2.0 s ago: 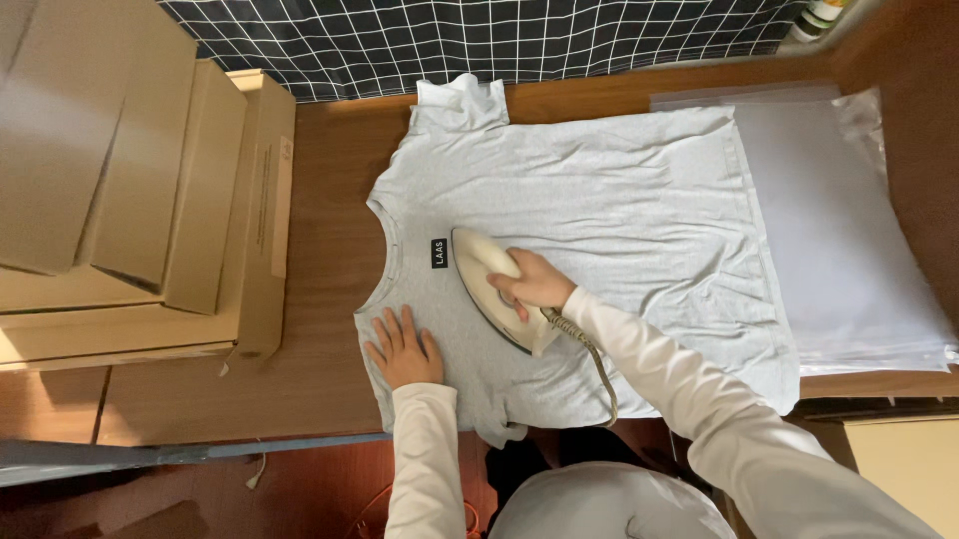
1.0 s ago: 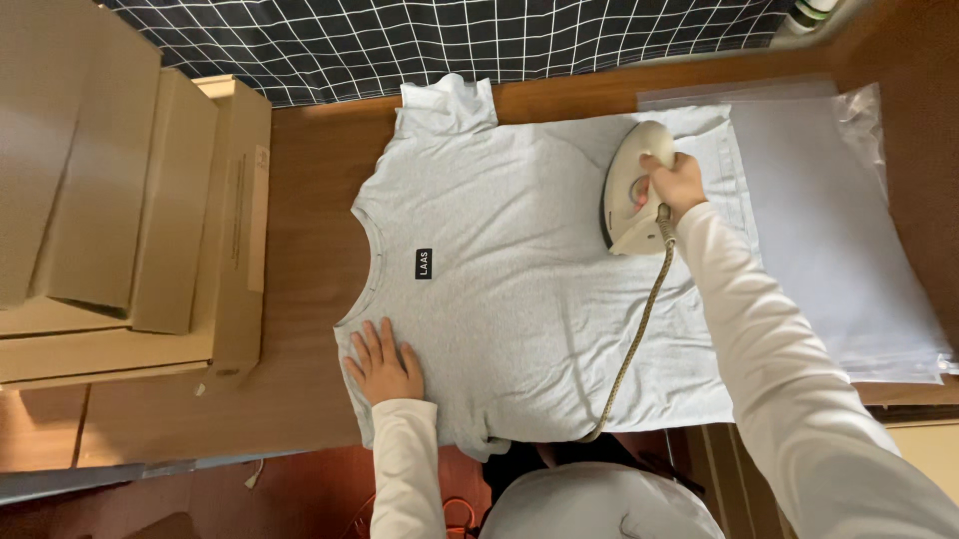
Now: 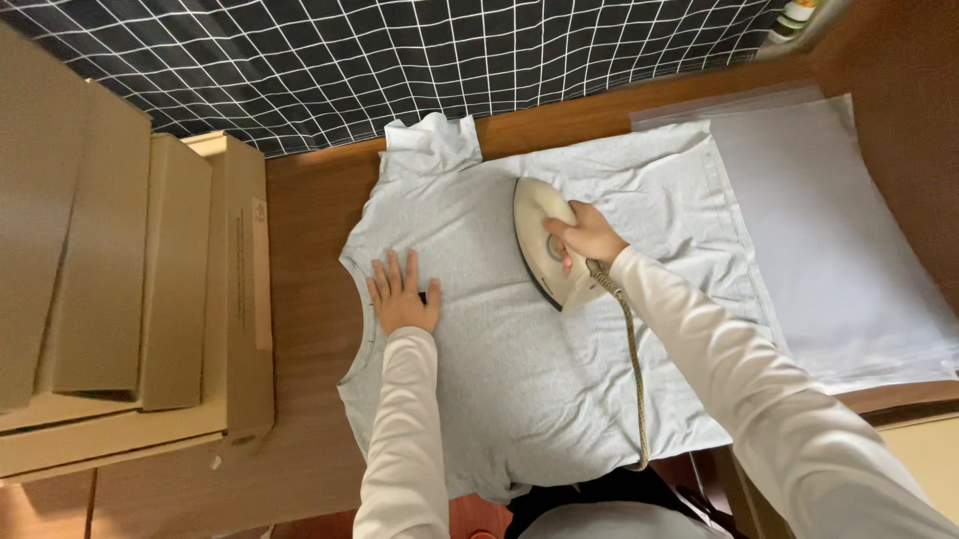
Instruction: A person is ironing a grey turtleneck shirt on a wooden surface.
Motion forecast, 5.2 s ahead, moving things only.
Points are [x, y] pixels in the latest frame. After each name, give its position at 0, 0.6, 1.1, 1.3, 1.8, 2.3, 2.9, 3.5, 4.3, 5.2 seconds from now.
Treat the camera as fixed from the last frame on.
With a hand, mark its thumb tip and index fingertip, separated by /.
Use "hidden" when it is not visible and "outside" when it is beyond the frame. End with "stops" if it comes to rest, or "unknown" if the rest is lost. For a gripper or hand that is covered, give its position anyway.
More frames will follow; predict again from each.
cream electric iron: [554, 244] [708, 197] [538, 236] [456, 265] [509, 228] [644, 204] [584, 261] [523, 351] [742, 291] [525, 425]
left hand: [436, 283]/[412, 253] [434, 291]/[409, 257] [382, 276]/[358, 253] [382, 270]/[360, 248] [382, 271]/[358, 248] [382, 272]/[358, 249] [395, 342]/[379, 311] [414, 364]/[399, 336] [412, 367]/[398, 339] [399, 418]/[377, 392]
right hand: [548, 225]/[553, 226] [711, 165]/[721, 173] [533, 217]/[535, 217] [444, 249]/[449, 249] [501, 208]/[507, 210] [645, 180]/[651, 185] [585, 237]/[586, 246] [507, 341]/[514, 348] [757, 261]/[750, 272] [503, 432]/[514, 430]

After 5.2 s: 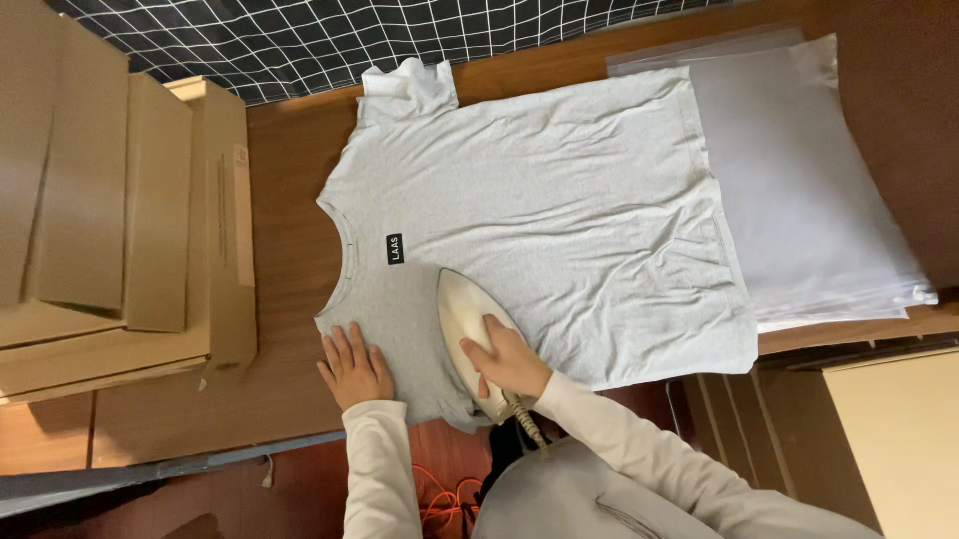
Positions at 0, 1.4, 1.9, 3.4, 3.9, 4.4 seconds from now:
cream electric iron: [482, 343] [666, 227] [429, 172] [388, 148] [390, 111] [411, 135]
left hand: [375, 350]/[354, 325] [400, 263]/[380, 239] [407, 245]/[380, 216] [402, 253]/[369, 224] stops
right hand: [460, 347]/[474, 349] [675, 239]/[677, 254] [425, 153]/[435, 169] [377, 120]/[387, 147] [372, 84]/[385, 105] [399, 100]/[406, 124]

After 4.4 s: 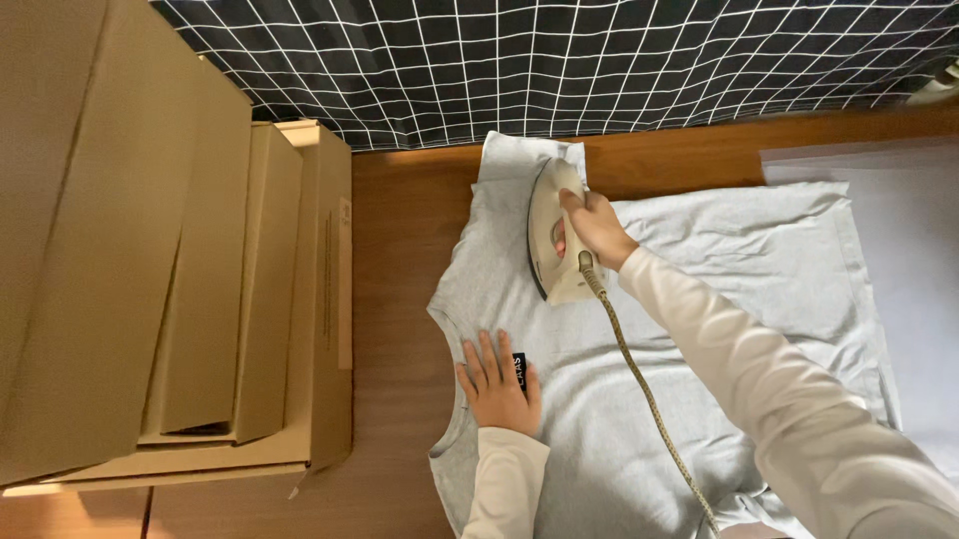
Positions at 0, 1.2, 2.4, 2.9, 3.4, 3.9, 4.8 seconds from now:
cream electric iron: [562, 232] [524, 212] [521, 245] [509, 203] [552, 246] [556, 202] [546, 194]
left hand: [532, 367]/[504, 332] [503, 309]/[464, 282] [503, 320]/[459, 294] [494, 322]/[455, 297] stops
right hand: [558, 193]/[556, 217] [513, 171]/[516, 191] [513, 217]/[521, 235] [506, 166]/[507, 186] [549, 207]/[541, 235] [556, 162]/[549, 185] [545, 151]/[537, 169]

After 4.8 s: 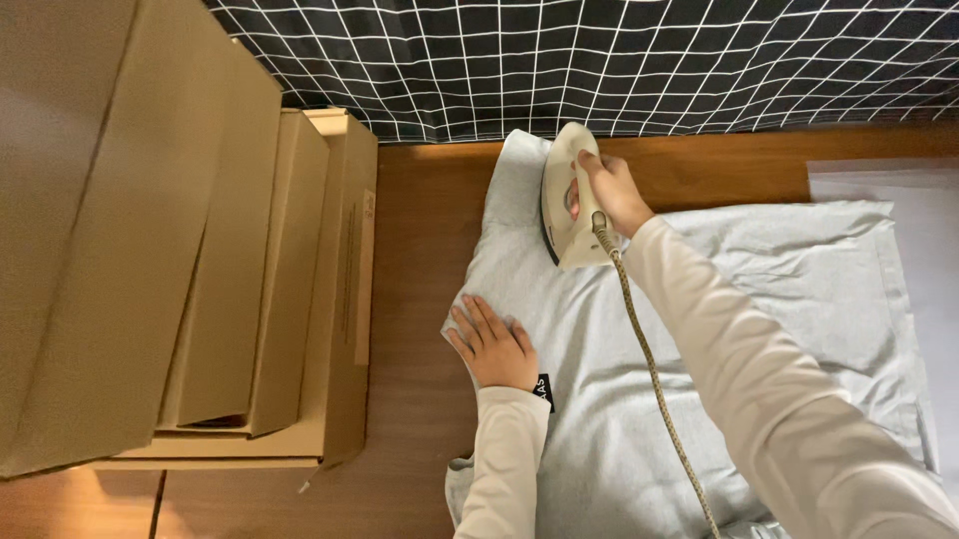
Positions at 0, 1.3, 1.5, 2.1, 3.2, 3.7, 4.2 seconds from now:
cream electric iron: [578, 198] [550, 238] [551, 205] [757, 328] hidden hidden [929, 518]
light grey T-shirt: [689, 382] [689, 382] [689, 382] [689, 382] [667, 350] [663, 311] [696, 325]
left hand: [514, 323]/[477, 297] [515, 324]/[478, 299] [516, 324]/[479, 299] [528, 338]/[512, 307] [620, 228]/[603, 194] [635, 178]/[621, 145] [549, 394]/[517, 362]
right hand: [581, 153]/[570, 171] [541, 197]/[544, 212] [539, 165]/[541, 182] [776, 339]/[791, 356] unknown

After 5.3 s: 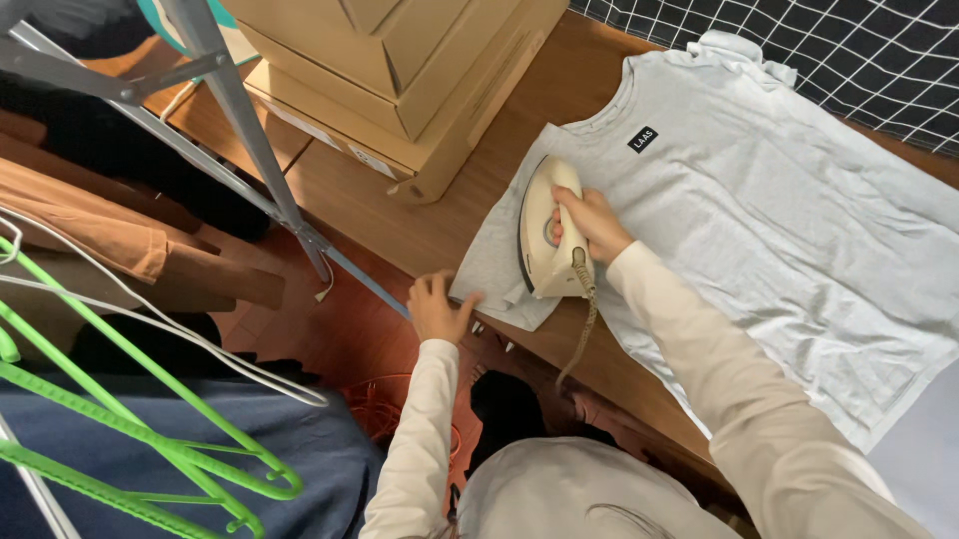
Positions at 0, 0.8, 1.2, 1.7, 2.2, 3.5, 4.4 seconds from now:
cream electric iron: [553, 229] [536, 234] [567, 227] [521, 267] [545, 211] [547, 278] [527, 237]
left hand: [480, 298]/[451, 281] [450, 295]/[442, 300] [448, 302]/[441, 299] [448, 304]/[442, 300] [451, 304]/[448, 300] [431, 316]/[438, 313] [454, 309]/[456, 307]
right hand: [549, 190]/[555, 204] [537, 240]/[537, 236] [548, 218]/[566, 202] [534, 270]/[527, 253] [548, 212]/[551, 199] [559, 274]/[549, 262] [529, 244]/[535, 227]

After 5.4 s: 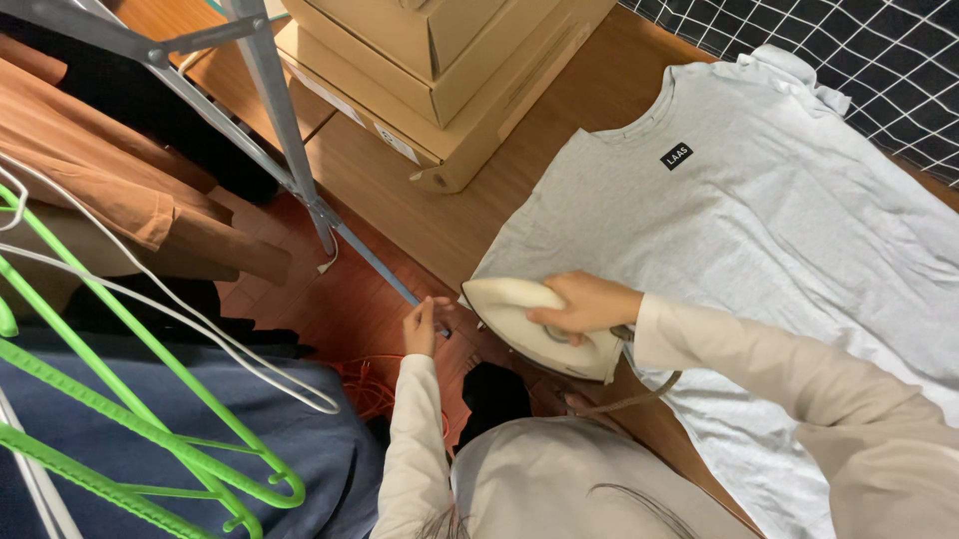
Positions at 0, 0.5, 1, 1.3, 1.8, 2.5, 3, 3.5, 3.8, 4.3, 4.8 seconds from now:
cream electric iron: [542, 326] [583, 244] [555, 301] [589, 268] [580, 280] [575, 295] [667, 267] [711, 304] [686, 329] [514, 251] [483, 172]
left hand: [428, 296]/[447, 300] [450, 298]/[457, 301] [458, 299]/[460, 300] [459, 298]/[461, 300] [458, 300]/[461, 301] [454, 301]/[457, 300] [512, 290]/[505, 278] [757, 391]/[715, 372] [693, 392]/[673, 379] [509, 297]/[493, 308] [468, 206]/[462, 197]
right hand: [527, 314]/[552, 317] [562, 232]/[578, 243] [541, 283]/[560, 291] [572, 262]/[588, 267] [570, 264]/[584, 271] [564, 281]/[577, 287] [680, 280]/[681, 298] [672, 367]/[681, 369] [660, 458]/[657, 421] [719, 362]/[724, 340] [717, 314]/[753, 292]

